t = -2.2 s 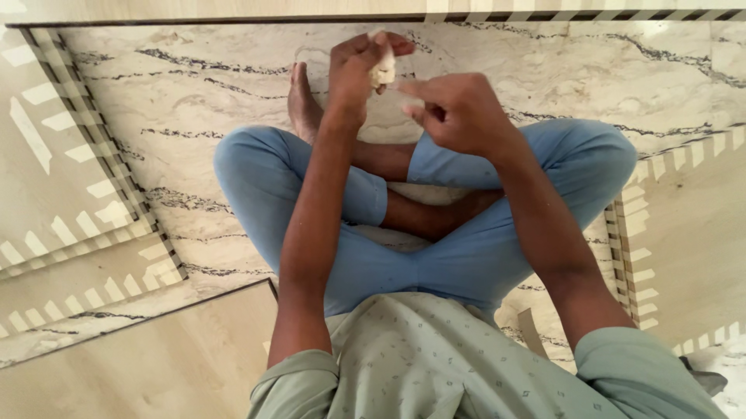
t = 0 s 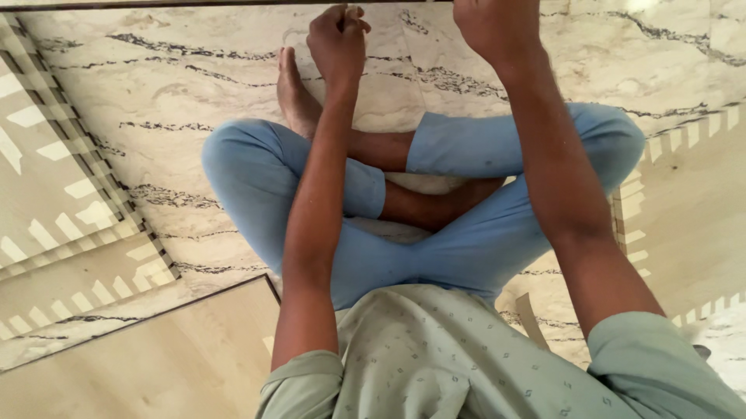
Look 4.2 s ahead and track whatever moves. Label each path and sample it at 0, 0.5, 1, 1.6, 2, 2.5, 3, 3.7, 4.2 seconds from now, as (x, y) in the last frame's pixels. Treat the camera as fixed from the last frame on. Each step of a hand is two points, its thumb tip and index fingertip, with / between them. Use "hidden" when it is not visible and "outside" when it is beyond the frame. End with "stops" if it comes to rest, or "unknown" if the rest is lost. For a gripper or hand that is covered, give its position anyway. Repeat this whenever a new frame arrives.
crumpled wad of masking tape: (353, 16) (392, 48) (399, 59) (397, 66) (411, 68) (403, 100) (421, 90) (396, 85) (432, 69)
left hand: (353, 13)/(363, 9) (383, 16)/(397, 16) (406, 27)/(425, 22) (411, 38)/(433, 4) (404, 63)/(429, 59) (411, 70)/(424, 68) (418, 71)/(440, 31) (395, 51)/(409, 41) (419, 54)/(427, 27)

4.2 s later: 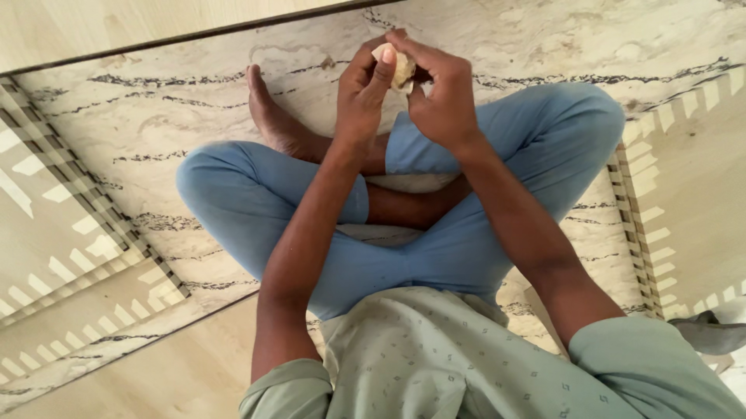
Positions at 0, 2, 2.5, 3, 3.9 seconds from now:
crumpled wad of masking tape: (399, 69) (367, 81) (388, 64) (384, 33) (372, 32)
left hand: (383, 55)/(391, 26) (365, 61)/(378, 67) (380, 40)/(401, 27) outside/(397, 14) (386, 21)/(383, 35)

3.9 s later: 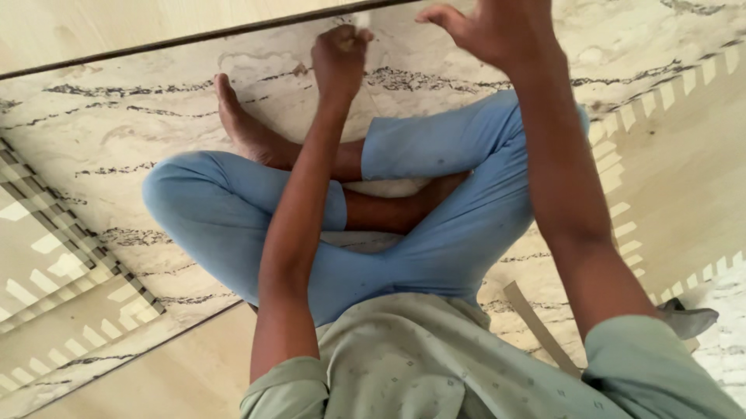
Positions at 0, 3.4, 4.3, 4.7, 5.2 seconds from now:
crumpled wad of masking tape: (353, 40) (456, 53) (416, 29) (409, 59) (432, 60)
left hand: (367, 28)/(364, 42) (458, 41)/(475, 35) (431, 18)/(421, 18) (410, 66)/(413, 63) (438, 70)/(445, 61)

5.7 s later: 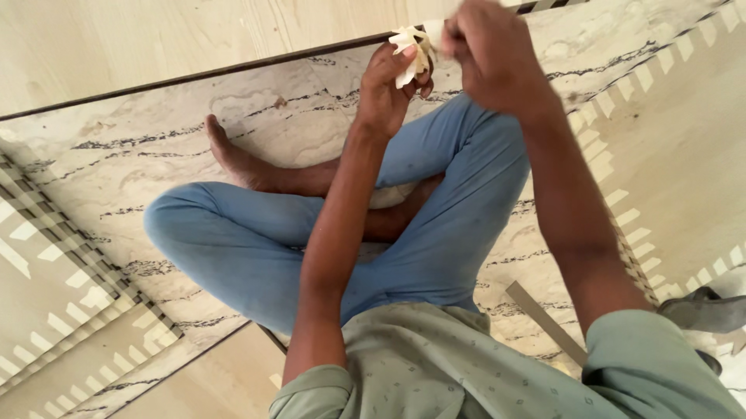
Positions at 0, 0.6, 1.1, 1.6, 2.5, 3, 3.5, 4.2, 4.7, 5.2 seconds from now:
crumpled wad of masking tape: (414, 56) (371, 42) (394, 72) (425, 55) (399, 52) (415, 64) (450, 54) (438, 55) (431, 56) (467, 52)
left hand: (411, 47)/(424, 50) (379, 51)/(378, 44) (393, 78)/(390, 62) (427, 52)/(446, 43) (399, 51)/(396, 41) (415, 73)/(414, 54) (453, 49)/(460, 58) (451, 34)/(437, 25) (434, 61)/(428, 48) (471, 48)/(476, 58)
right hand: (454, 43)/(459, 49) (454, 39)/(476, 2) (448, 33)/(466, 10) (471, 14)/(476, 21) (472, 57)/(503, 8) (476, 35)/(503, 7) (489, 20)/(494, 24) (501, 64)/(525, 42) unknown

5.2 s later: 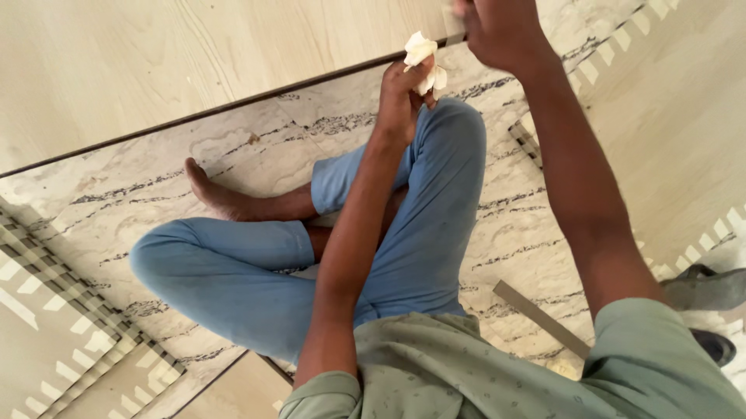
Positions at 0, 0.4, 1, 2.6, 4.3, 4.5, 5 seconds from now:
crumpled wad of masking tape: (424, 63) (444, 63) hidden (433, 43) (246, 103) (204, 112) (146, 169)
light wood panel with dark taped edges: (210, 58) (210, 58) (210, 58) (210, 58) hidden (266, 67) (304, 90)
left hand: (426, 59)/(434, 67) (447, 64)/(450, 53) (418, 43)/(407, 40) (436, 38)/(440, 48) (242, 102)/(259, 104) (203, 110)/(220, 108) (141, 163)/(146, 153)

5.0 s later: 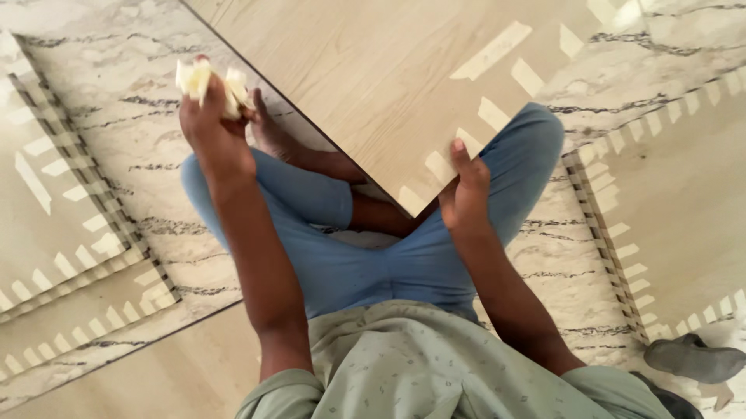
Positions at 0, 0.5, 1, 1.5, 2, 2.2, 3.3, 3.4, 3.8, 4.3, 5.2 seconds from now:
crumpled wad of masking tape: (212, 86) (284, 172) (422, 198) (440, 207) (443, 209) (416, 229) (469, 258) (474, 261) (389, 236) (274, 203) hidden
light wood panel with dark taped edges: (408, 70) (417, 87) (387, 108) stops
left hand: (212, 79)/(216, 70) (286, 166)/(287, 145) (434, 209)/(424, 161) (424, 239)/(435, 176) (433, 231)/(434, 183) (413, 236)/(416, 184) (453, 259)/(397, 159) (388, 231)/(319, 161) (443, 214)/(438, 195) (226, 199)/(276, 181) (396, 216)/(385, 227)
right hand: (459, 144)/(446, 134) (468, 173)/(457, 180) (427, 209)/(436, 190) (489, 179)/(477, 183) (443, 212)/(449, 187) (418, 223)/(422, 177) (459, 274)/(467, 246) (498, 256)/(490, 230) (492, 214)/(410, 206) (486, 193)/(383, 197) (456, 282)/(385, 273)

